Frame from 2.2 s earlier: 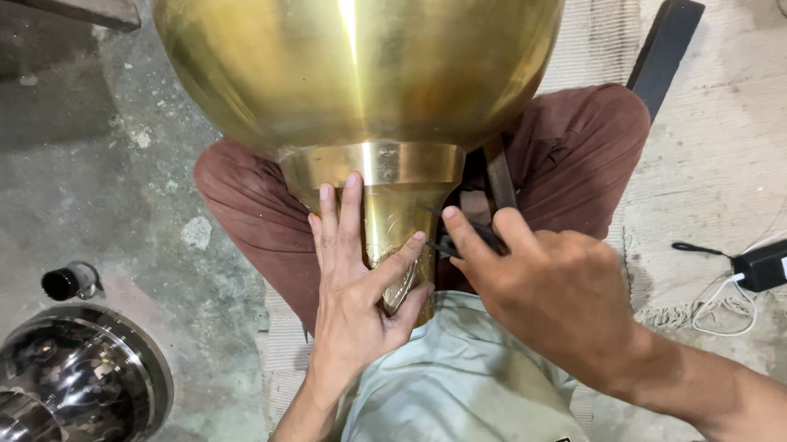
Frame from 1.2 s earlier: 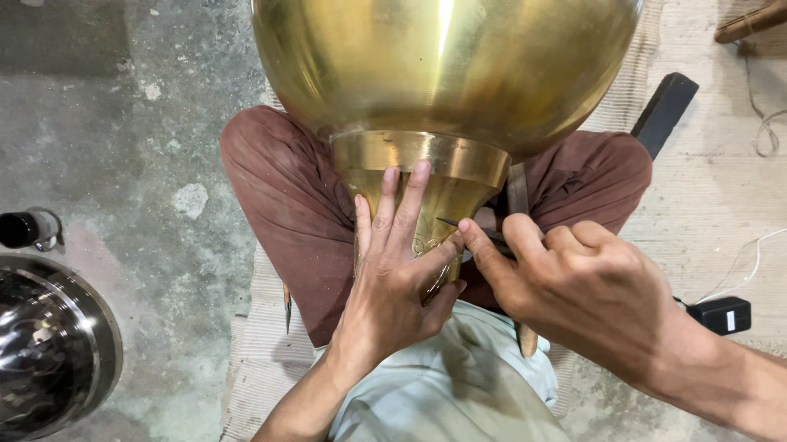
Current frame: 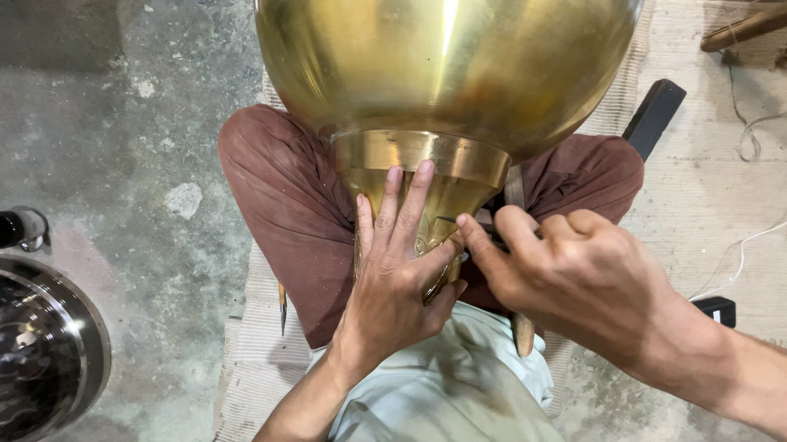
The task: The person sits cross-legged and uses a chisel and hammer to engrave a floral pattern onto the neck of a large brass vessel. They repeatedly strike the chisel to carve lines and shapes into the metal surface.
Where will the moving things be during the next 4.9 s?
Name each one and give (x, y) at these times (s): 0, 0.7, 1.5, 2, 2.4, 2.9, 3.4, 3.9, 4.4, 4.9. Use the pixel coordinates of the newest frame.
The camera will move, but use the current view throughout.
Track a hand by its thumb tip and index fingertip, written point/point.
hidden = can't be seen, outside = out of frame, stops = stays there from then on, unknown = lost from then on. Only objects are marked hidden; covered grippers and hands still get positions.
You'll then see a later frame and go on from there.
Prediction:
large brass vessel: (439, 98) (398, 108) (360, 105) (345, 97) (344, 94) (344, 94) (347, 95) (406, 103) (445, 101) (423, 110)
black metal divider compass: (489, 233) (491, 253) (457, 268) (437, 283) (432, 287) (430, 290) (438, 288) (473, 255) (490, 234) (506, 249)
left hand: (454, 282)/(468, 238) (423, 295)/(439, 244) (381, 299)/(393, 249) (363, 308)/(372, 257) (363, 309)/(372, 258) (367, 310)/(375, 259) (374, 305)/(383, 257) (420, 278)/(421, 238) (432, 256)/(419, 222) (443, 293)/(453, 239)
right hand: (510, 248)/(474, 214) (467, 278)/(476, 223) (425, 288)/(445, 235) (409, 299)/(430, 249) (402, 303)/(427, 256) (398, 306)/(425, 261) (408, 303)/(436, 256) (485, 263)/(457, 229) (515, 281)/(480, 213) (500, 275)/(491, 224)

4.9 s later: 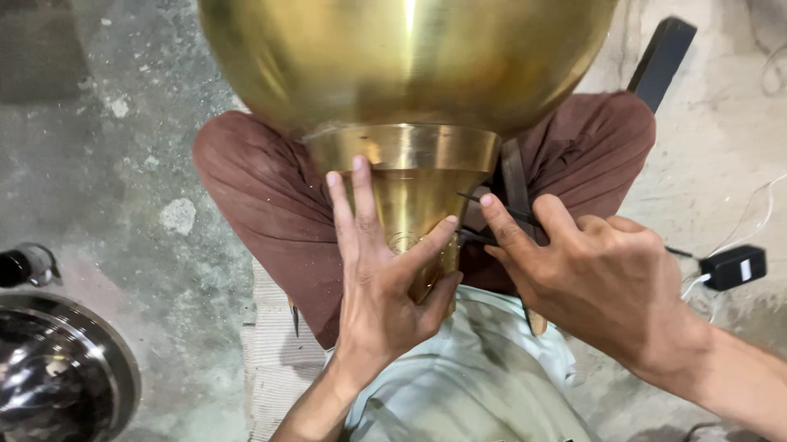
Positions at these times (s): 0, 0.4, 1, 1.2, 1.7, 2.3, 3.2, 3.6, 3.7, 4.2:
large brass vessel: (406, 88) (353, 98) (332, 94) (328, 93) (328, 90) (359, 81) (398, 69) (405, 69) (407, 66) (413, 65)
black metal divider compass: (510, 226) (484, 253) (452, 273) (450, 275) (448, 278) (586, 134) outside (609, 25) (613, 25) (633, 21)
left hand: (450, 279)/(452, 224) (421, 292)/(425, 244) (391, 303)/(395, 258) (387, 304)/(390, 259) (387, 304)/(390, 258) (268, 184)/(190, 109) outside outside outside outside
right hand: (507, 253)/(491, 202) (456, 284)/(460, 224) (424, 300)/(437, 238) (419, 301)/(436, 238) (416, 300)/(432, 242) (554, 117)/(547, 125) outside outside outside/(513, 1) outside/(590, 0)

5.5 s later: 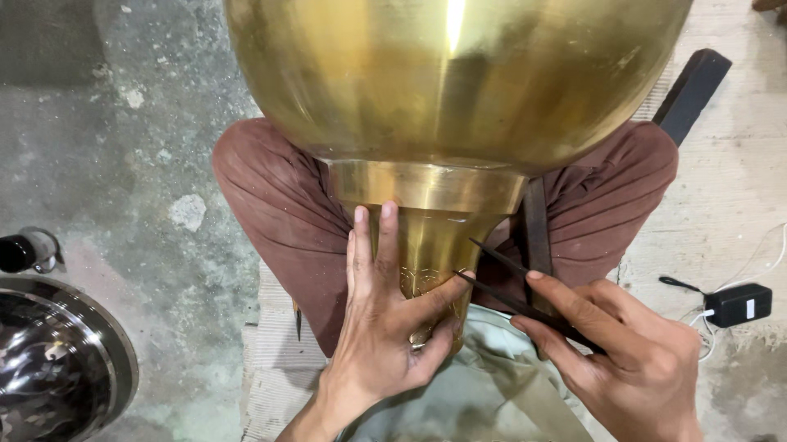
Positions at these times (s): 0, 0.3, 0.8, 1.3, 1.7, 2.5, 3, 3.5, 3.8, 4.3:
large brass vessel: (449, 110) (451, 116) (453, 114) (452, 111) (457, 86) (451, 73) (443, 69) (429, 79) (415, 81) (396, 82)
black metal divider compass: (529, 295) (530, 297) (529, 296) (523, 290) (502, 253) (543, 238) (525, 234) (521, 260) (504, 266) (475, 279)
left hand: (450, 326)/(465, 280) (453, 327)/(468, 283) (458, 320)/(471, 279) (461, 314)/(470, 275) (472, 293)/(480, 252) (479, 294)/(474, 249) (469, 292)/(469, 243) (457, 292)/(460, 245) (442, 297)/(446, 248) (422, 301)/(426, 252)
right hand: (525, 322)/(543, 272) (532, 320)/(546, 275) (531, 322)/(547, 279) (529, 318)/(536, 275) (527, 279)/(480, 239) (561, 279)/(517, 212) (549, 281)/(497, 204) (499, 285)/(505, 228) (477, 291)/(492, 237) (453, 301)/(467, 245)

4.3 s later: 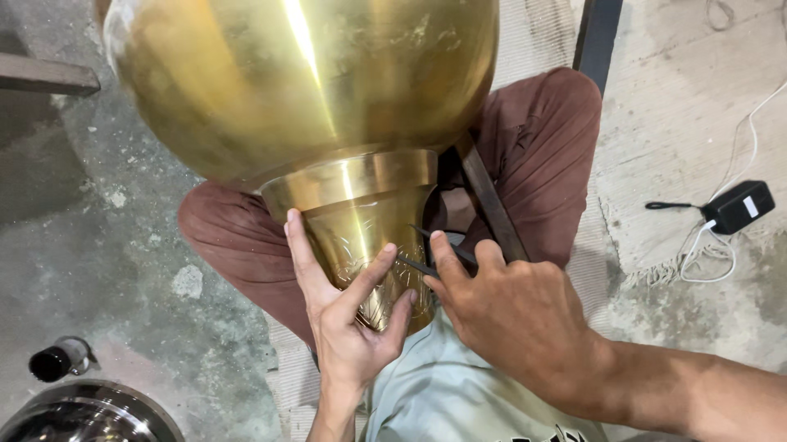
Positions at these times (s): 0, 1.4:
large brass vessel: (317, 113) (337, 89)
left hand: (411, 299)/(393, 251) outside
right hand: (435, 289)/(433, 233) (455, 1)/(421, 2)

